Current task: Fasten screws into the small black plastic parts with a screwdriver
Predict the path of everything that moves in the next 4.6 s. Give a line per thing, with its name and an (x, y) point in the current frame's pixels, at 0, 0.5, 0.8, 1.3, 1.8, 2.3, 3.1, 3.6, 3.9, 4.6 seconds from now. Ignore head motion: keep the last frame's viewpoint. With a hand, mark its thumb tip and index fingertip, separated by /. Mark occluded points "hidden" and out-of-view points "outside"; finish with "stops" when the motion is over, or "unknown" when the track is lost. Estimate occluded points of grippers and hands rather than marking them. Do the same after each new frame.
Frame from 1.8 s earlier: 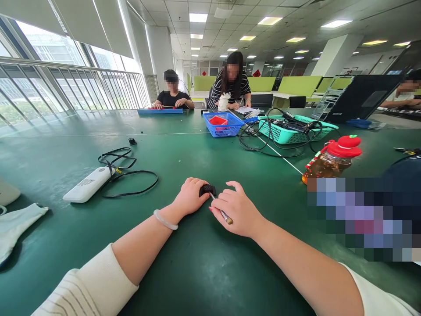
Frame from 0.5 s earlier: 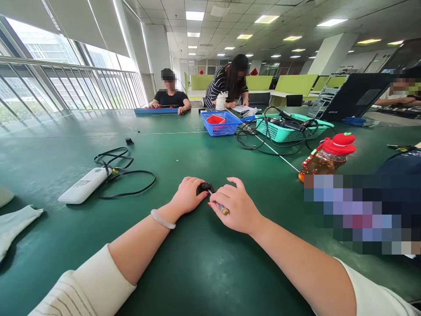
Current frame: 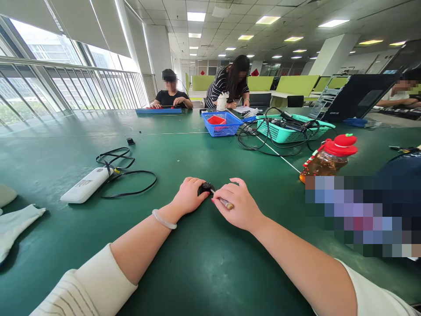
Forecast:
purple screwdriver with gold cap: (223, 201) (233, 182) (234, 182) (235, 181) (235, 182) (228, 182) (225, 195) (221, 205) stops
right hand: (216, 196)/(217, 201) (228, 175)/(230, 182) (231, 173)/(233, 180) (233, 172)/(235, 181) (232, 173)/(233, 180) (225, 180)/(225, 182) (219, 195)/(222, 199) (210, 205)/(214, 209) (209, 206)/(214, 209) (209, 209)/(216, 210)

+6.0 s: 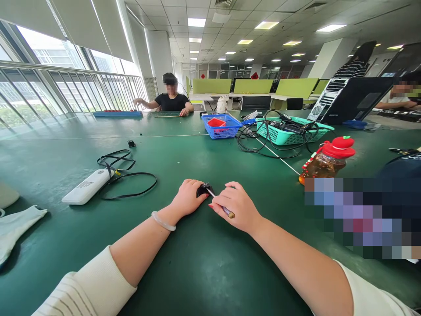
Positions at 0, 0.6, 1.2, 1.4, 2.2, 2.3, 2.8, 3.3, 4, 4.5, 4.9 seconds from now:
purple screwdriver with gold cap: (222, 205) (224, 197) (229, 188) (229, 188) (226, 196) (226, 196) (224, 197) (225, 195) (221, 198) (225, 188) (227, 186)
left hand: (206, 193)/(206, 186) (206, 194)/(205, 187) (207, 196)/(208, 184) (207, 196)/(209, 185) (205, 195)/(208, 183) (205, 195)/(209, 182) (207, 197)/(210, 183) (207, 195)/(210, 182) (205, 190)/(211, 181) (190, 184)/(200, 174) (193, 185)/(198, 183)
right hand: (212, 201)/(216, 208) (214, 197)/(217, 199) (222, 185)/(219, 190) (225, 182)/(220, 190) (220, 191)/(218, 201) (219, 193)/(219, 203) (215, 196)/(215, 202) (217, 194)/(214, 199) (214, 201)/(211, 200) (221, 189)/(216, 186) (222, 185)/(222, 186)

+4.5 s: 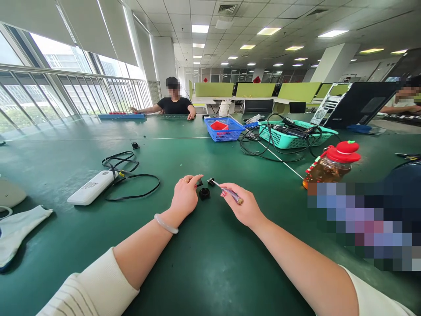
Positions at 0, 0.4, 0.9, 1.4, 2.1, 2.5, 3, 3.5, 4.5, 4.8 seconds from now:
purple screwdriver with gold cap: (228, 191) (229, 189) (225, 189) (219, 189) (222, 191) stops
black plastic part: (205, 193) (205, 193) (204, 195) (196, 187) (200, 192) (207, 202) (155, 224) (94, 229) (87, 219) (87, 221)
small black plastic piece: (211, 182) (211, 182) (211, 182) (211, 182) (205, 189) (210, 200) (160, 221) hidden hidden hidden
left hand: (193, 186)/(202, 176) (196, 187)/(200, 185) (209, 198)/(213, 190) (195, 189)/(199, 181) (206, 192)/(206, 186) (215, 207)/(212, 200) (163, 226)/(162, 220) (95, 232)/(106, 219) (82, 219)/(87, 211) (80, 219)/(81, 211)

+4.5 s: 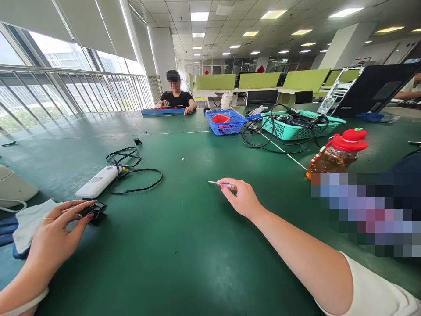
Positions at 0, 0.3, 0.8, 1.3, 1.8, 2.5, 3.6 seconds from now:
left hand: (89, 211)/(94, 204) (88, 211)/(88, 204) (84, 210)/(89, 204) (85, 209)/(87, 206) (92, 207)/(89, 204) (96, 208)/(87, 207) (96, 210)/(91, 212)

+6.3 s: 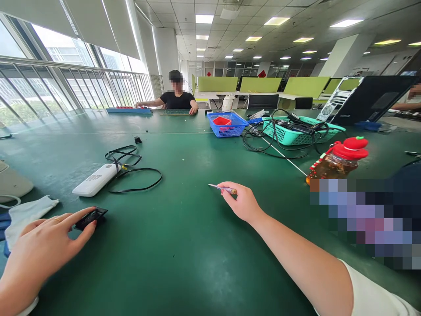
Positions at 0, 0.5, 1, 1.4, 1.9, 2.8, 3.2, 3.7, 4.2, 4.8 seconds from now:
purple screwdriver with gold cap: (224, 188) (223, 189) (224, 188) (224, 188) (224, 188) (223, 188) (224, 188) (222, 189) (229, 200) (221, 205)
black plastic part: hidden hidden (96, 213) (98, 213) (97, 214) (95, 214) (96, 216) (167, 209) (206, 188) (206, 189)
right hand: (222, 190)/(217, 188) (223, 190)/(216, 188) (223, 190)/(216, 188) (223, 190)/(216, 189) (223, 190)/(216, 188) (223, 190)/(216, 189) (222, 190)/(216, 189) (220, 193)/(215, 191) (222, 197)/(225, 203) (216, 204)/(215, 208)

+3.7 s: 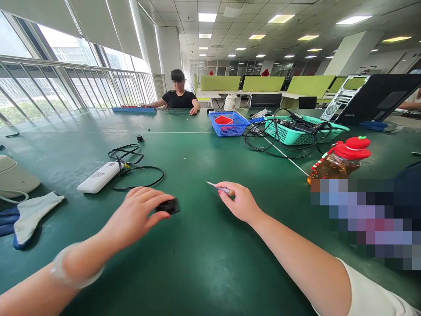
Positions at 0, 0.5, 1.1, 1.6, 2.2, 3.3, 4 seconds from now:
purple screwdriver with gold cap: (222, 188) (229, 198) (220, 203) (221, 205) (221, 204) (217, 209) (216, 208)
black plastic part: (168, 206) (207, 186) stops
left hand: (169, 211)/(171, 199) (210, 188)/(211, 179) (208, 190)/(212, 182) (209, 190)/(211, 182) stops
right hand: (220, 191)/(215, 189) (222, 195)/(224, 201) (216, 202)/(215, 206) (215, 205)/(216, 209) (214, 204)/(215, 208) (218, 211)/(217, 214) (217, 208)/(216, 212)

